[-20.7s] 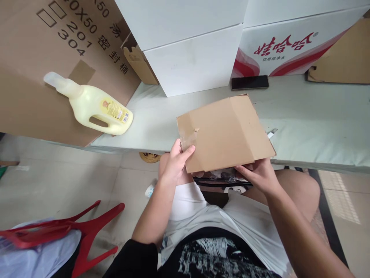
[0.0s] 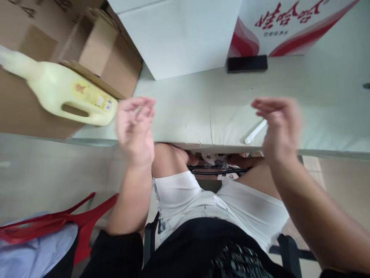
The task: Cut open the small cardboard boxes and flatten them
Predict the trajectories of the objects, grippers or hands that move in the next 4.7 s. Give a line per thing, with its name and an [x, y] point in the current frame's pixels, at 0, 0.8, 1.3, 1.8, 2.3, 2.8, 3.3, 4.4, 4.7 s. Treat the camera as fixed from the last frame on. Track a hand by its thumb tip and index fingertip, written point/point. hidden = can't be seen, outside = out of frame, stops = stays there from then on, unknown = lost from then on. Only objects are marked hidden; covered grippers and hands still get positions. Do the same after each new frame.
small brown cardboard box: [107, 54] [106, 59] [120, 79] [200, 121] [243, 111] [248, 113] [244, 108] [237, 110] [240, 111]
left hand: [155, 116]/[145, 110] [109, 78]/[94, 65] [118, 89]/[106, 98] [164, 136]/[163, 140] [197, 126]/[194, 132] [206, 121]/[203, 128] [204, 126]/[199, 141] [202, 112]/[198, 104] [219, 127]/[214, 111]
right hand: [248, 116]/[239, 109] [206, 130]/[205, 125] [206, 130]/[205, 124] [227, 114]/[221, 109] [275, 93]/[266, 101] [294, 88]/[265, 84] unknown

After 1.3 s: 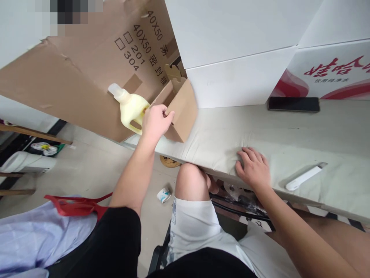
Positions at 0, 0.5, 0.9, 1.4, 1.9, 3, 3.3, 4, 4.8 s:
small brown cardboard box: [176, 108] [237, 153] [270, 156] [273, 155] [272, 156] [260, 151] [264, 152] [245, 132] [275, 155]
left hand: [172, 114]/[164, 120] [203, 160]/[200, 163] [238, 159]/[231, 162] [248, 156]/[241, 161] [245, 161]/[234, 172] [242, 145]/[239, 137] [259, 163]/[254, 146] [245, 144]/[229, 124] [255, 153]/[248, 158]
right hand: [239, 160]/[238, 154] [268, 150]/[261, 143] [341, 145]/[326, 150] outside/[324, 129] unknown

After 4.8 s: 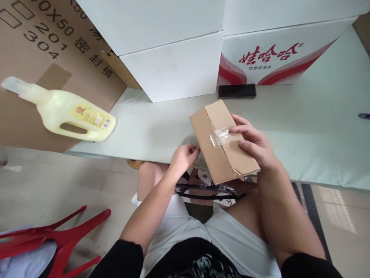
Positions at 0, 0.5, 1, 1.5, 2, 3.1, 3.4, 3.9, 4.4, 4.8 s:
small brown cardboard box: [223, 142] [220, 136] [222, 137] [223, 137] [220, 137] [217, 137] stops
white utility knife: [248, 157] [248, 157] [250, 138] hidden [243, 145] [219, 146] [217, 147] [220, 149] [225, 154] [227, 156]
left hand: [203, 144]/[200, 150] [227, 154]/[224, 136] [229, 156]/[214, 126] [228, 155]/[223, 135] [227, 151]/[217, 131] [213, 147]/[216, 132] stops
right hand: [237, 141]/[230, 133] [249, 132]/[253, 132] [249, 138]/[255, 135] [284, 119]/[300, 108] [231, 134]/[234, 130] [222, 136]/[226, 135] [221, 137]/[224, 135] [222, 138]/[225, 137] [226, 139]/[229, 140] [225, 142]/[230, 142]

